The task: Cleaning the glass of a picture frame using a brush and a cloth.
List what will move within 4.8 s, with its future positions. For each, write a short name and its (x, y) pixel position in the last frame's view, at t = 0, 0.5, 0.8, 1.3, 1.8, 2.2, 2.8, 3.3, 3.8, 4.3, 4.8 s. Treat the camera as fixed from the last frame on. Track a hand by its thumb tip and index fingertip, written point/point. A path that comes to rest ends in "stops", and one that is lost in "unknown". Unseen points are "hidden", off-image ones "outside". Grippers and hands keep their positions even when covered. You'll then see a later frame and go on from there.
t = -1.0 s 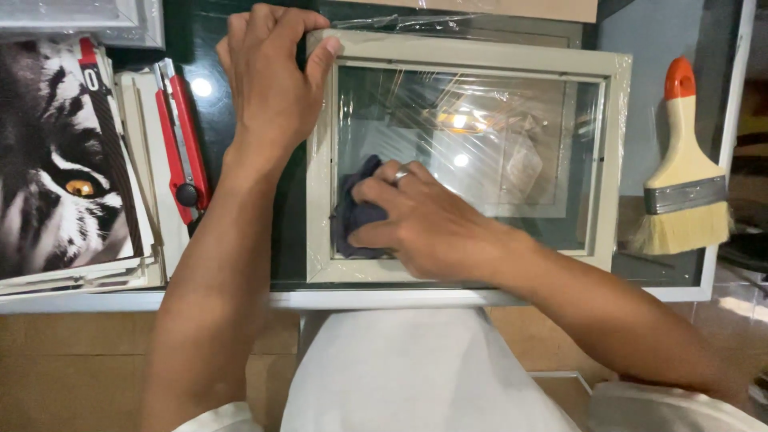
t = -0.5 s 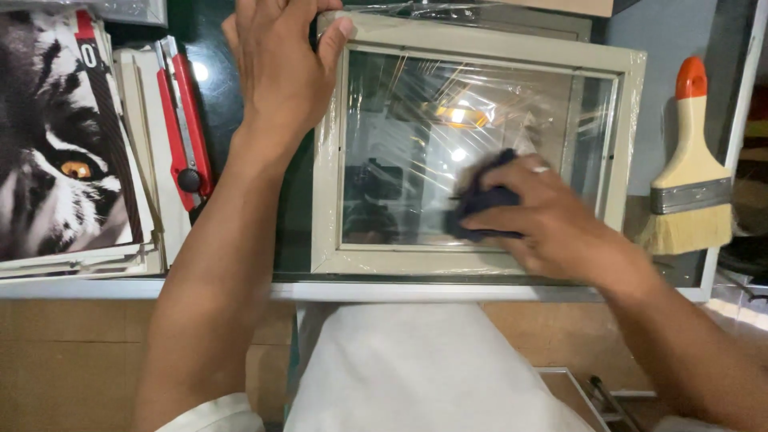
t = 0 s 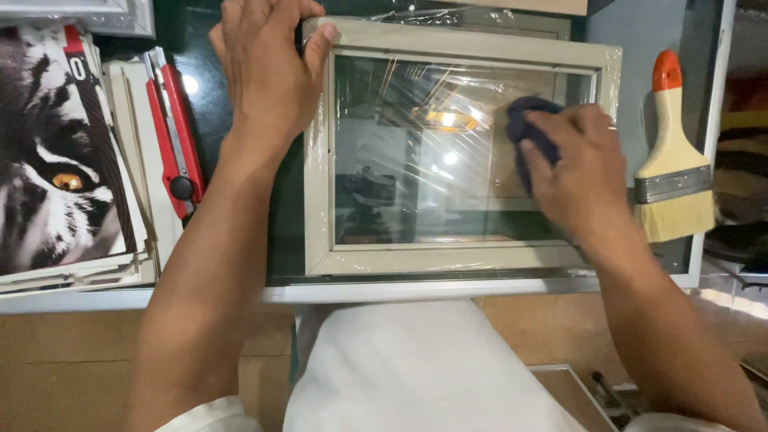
dark blue cloth: (532, 138) (392, 116) (549, 105) (349, 118) (341, 61) (567, 94) (584, 248) (349, 207) (491, 141) (563, 129) (336, 111)
left hand: (330, 27)/(319, 13) (325, 26)/(314, 6) (318, 25)/(310, 7) (316, 24)/(309, 10) (317, 24)/(310, 9) (316, 24)/(310, 8) (317, 21)/(313, 10) (313, 22)/(308, 12) (318, 21)/(310, 9) (323, 24)/(314, 10) (315, 18)/(307, 6)
right hand: (530, 148)/(533, 117) (391, 140)/(393, 106) (546, 113)/(558, 93) (359, 147)/(334, 121) (352, 86)/(344, 55) (577, 94)/(579, 76) (602, 266)/(600, 262) (356, 234)/(343, 232) (488, 155)/(501, 124) (567, 130)/(579, 106) (346, 138)/(334, 104)

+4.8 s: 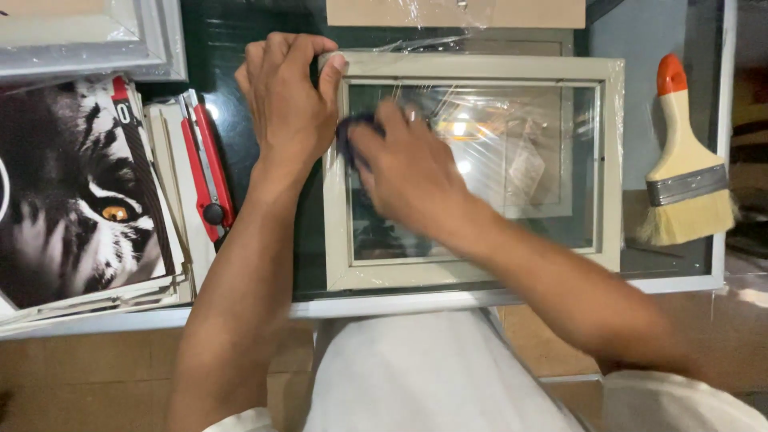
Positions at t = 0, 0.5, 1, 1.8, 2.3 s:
dark blue cloth: (358, 138) (497, 125) (546, 112) (584, 233) (544, 207)
right hand: (367, 162)/(356, 132) (493, 144)/(505, 114) (546, 117)/(550, 96) (588, 215)/(584, 239) (523, 209)/(549, 167)

